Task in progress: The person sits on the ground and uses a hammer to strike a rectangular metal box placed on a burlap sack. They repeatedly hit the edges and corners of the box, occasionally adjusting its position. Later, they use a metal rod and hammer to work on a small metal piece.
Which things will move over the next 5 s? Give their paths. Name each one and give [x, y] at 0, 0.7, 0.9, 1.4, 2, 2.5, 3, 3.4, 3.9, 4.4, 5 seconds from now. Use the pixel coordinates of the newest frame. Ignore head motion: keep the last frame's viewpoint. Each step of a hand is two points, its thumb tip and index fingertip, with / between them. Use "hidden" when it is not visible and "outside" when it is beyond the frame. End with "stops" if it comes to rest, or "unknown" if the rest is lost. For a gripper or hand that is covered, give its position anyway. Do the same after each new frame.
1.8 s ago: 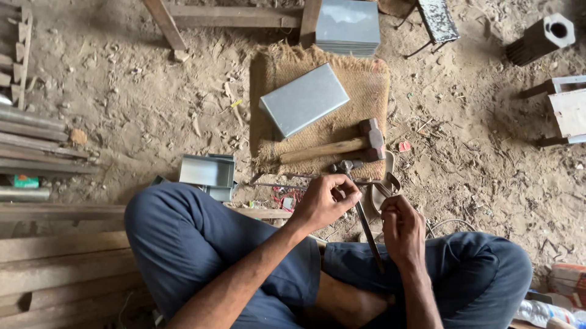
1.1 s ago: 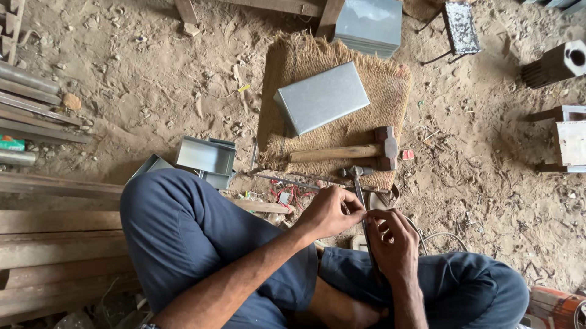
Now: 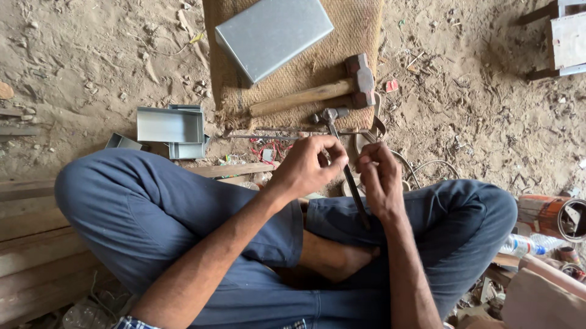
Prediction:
left hand: [344, 160]/[342, 161] [343, 153]/[340, 156] [343, 157]/[342, 157] [346, 160]/[346, 156] [348, 159]/[346, 157] [351, 163]/[350, 161] [351, 166]/[348, 162] [356, 168]/[356, 163] [359, 167]/[356, 161] [338, 141]/[330, 144] [302, 78]/outside
right hand: [367, 158]/[362, 160] [357, 157]/[362, 148] [352, 160]/[357, 151] [352, 160]/[355, 155] [354, 159]/[358, 156] [354, 162]/[357, 161] [356, 163]/[355, 167] [363, 161]/[356, 168] [363, 163]/[357, 169] [410, 157]/[395, 168] [340, 190]/[353, 163]

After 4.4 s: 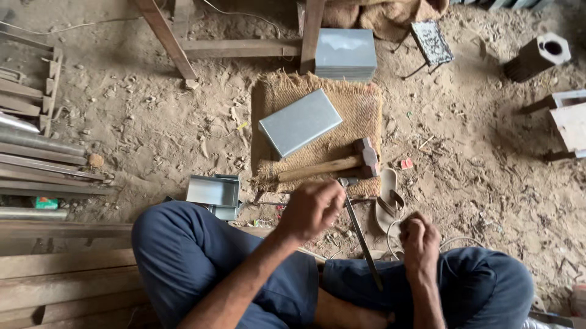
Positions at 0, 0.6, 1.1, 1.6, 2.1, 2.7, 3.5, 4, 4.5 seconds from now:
rectangular grey sheet-metal box: [300, 122] [302, 126] [302, 124] [301, 116] [298, 110] [311, 120] [314, 121] [303, 112] [301, 141]
left hand: [341, 198]/[336, 201] [316, 153]/[306, 95] [308, 131]/[296, 101] [314, 129]/[299, 94] [311, 124]/[296, 89] [315, 130]/[300, 96] [319, 130]/[304, 95] [315, 130]/[305, 97] [287, 136]/[302, 117]
right hand: [411, 217]/[400, 227] [350, 246]/[361, 222] [442, 266]/[468, 248] outside outside outside outside outside [372, 239]/[385, 223]

